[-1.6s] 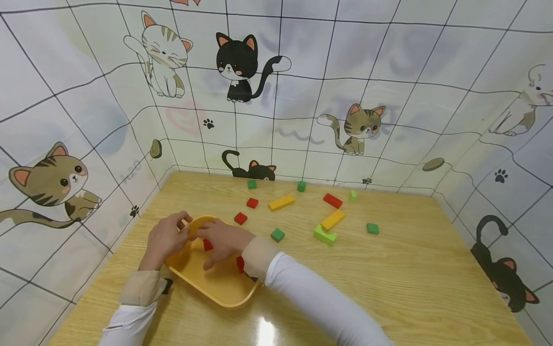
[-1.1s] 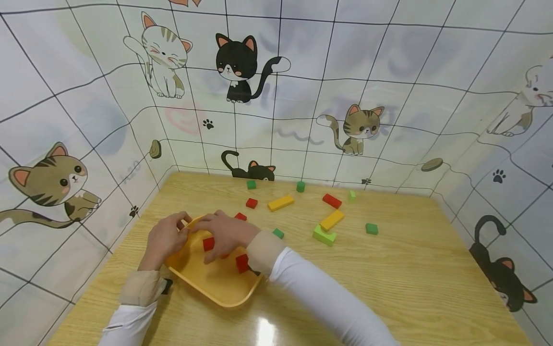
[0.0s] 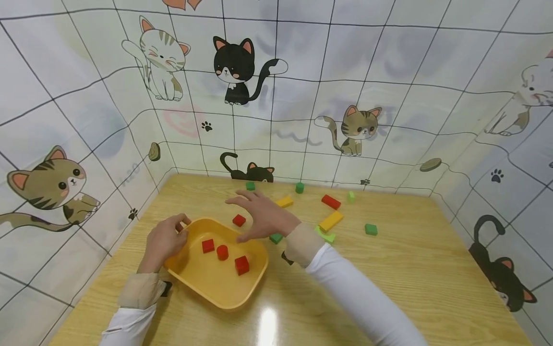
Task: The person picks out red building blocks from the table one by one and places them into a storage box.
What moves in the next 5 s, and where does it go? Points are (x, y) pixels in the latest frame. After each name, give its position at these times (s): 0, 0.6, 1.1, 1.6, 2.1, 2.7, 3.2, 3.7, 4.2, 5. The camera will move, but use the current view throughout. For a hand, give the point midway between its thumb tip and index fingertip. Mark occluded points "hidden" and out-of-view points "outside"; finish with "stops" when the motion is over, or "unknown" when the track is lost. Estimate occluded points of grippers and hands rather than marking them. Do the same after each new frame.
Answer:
long red rectangular block: (331, 202) (331, 202) (331, 202) (331, 202) (331, 202) (331, 202) (331, 202) (327, 199) (327, 198) (326, 189)
right hand: (234, 221) (258, 207) (275, 201) (290, 200) (301, 200) (313, 198) (321, 200) (328, 201) (328, 200) (326, 192)

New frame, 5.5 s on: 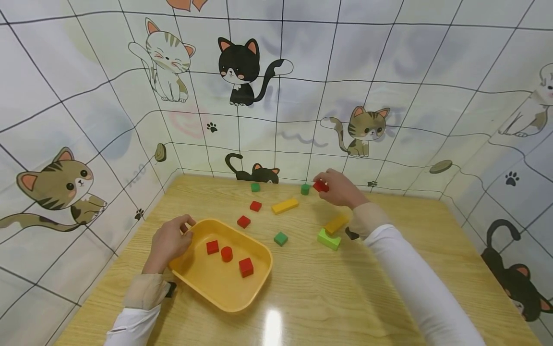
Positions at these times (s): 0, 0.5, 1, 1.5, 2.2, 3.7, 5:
long red rectangular block: (321, 186) (305, 185) (290, 188) (274, 193) (253, 206) (214, 245) (200, 256)
right hand: (321, 188) (304, 188) (289, 190) (272, 195) (253, 207) (215, 248) (200, 261)

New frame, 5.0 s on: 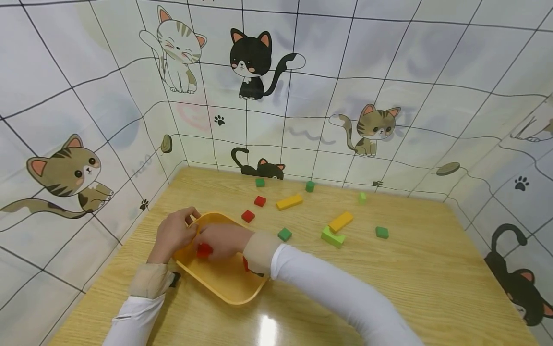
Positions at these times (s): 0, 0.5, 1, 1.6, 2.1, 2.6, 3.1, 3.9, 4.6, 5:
long red rectangular block: (206, 250) (206, 260) (206, 261) (212, 260) stops
left hand: (201, 222) (201, 222) (201, 222) (200, 222) (201, 223) (201, 223) (201, 222) (202, 223) (203, 222) (208, 212)
right hand: (205, 255) (205, 266) (206, 268) (204, 271) (214, 264) (234, 243) (255, 227) (276, 246) stops

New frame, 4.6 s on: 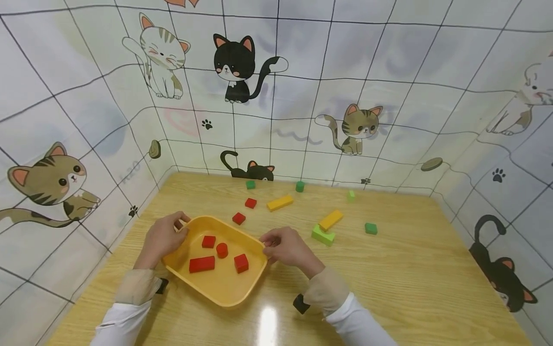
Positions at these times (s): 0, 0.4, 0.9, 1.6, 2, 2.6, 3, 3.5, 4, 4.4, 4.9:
small red square block: (239, 218) (239, 218) (239, 218) (239, 218) (239, 218) (242, 215) (244, 213) (247, 210) (240, 203) (231, 217) (228, 241)
left hand: (193, 225) (197, 215) (213, 194) (247, 192) (253, 205) (253, 219) (246, 222) (247, 216) (243, 208) (234, 224) (231, 249)

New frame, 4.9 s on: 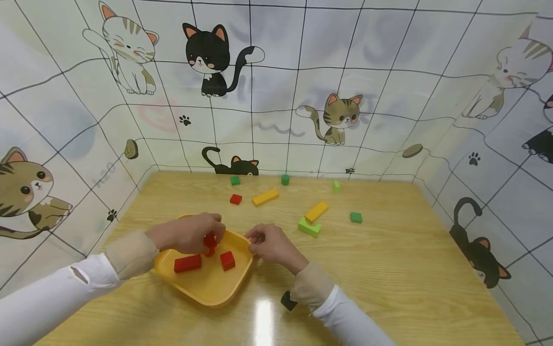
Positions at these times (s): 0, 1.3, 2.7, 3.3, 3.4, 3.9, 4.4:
small red square block: (210, 240) (203, 273) (199, 278) stops
left hand: (215, 249) (206, 281) (222, 269) (234, 222) (235, 215) (240, 191) (252, 187)

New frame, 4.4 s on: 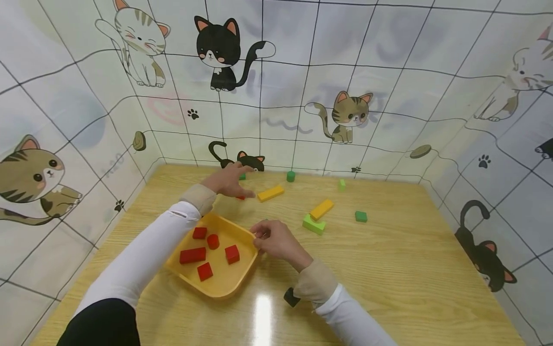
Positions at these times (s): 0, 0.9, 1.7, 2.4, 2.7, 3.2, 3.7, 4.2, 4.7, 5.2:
small red square block: (241, 196) (243, 194) (244, 195) (237, 186) (229, 190) (225, 205) (226, 237) (228, 264) (227, 278) (226, 282)
left hand: (258, 183) (251, 199) (245, 199) (240, 191) (234, 195) (230, 213) (229, 246) (229, 275) (227, 285) (230, 287)

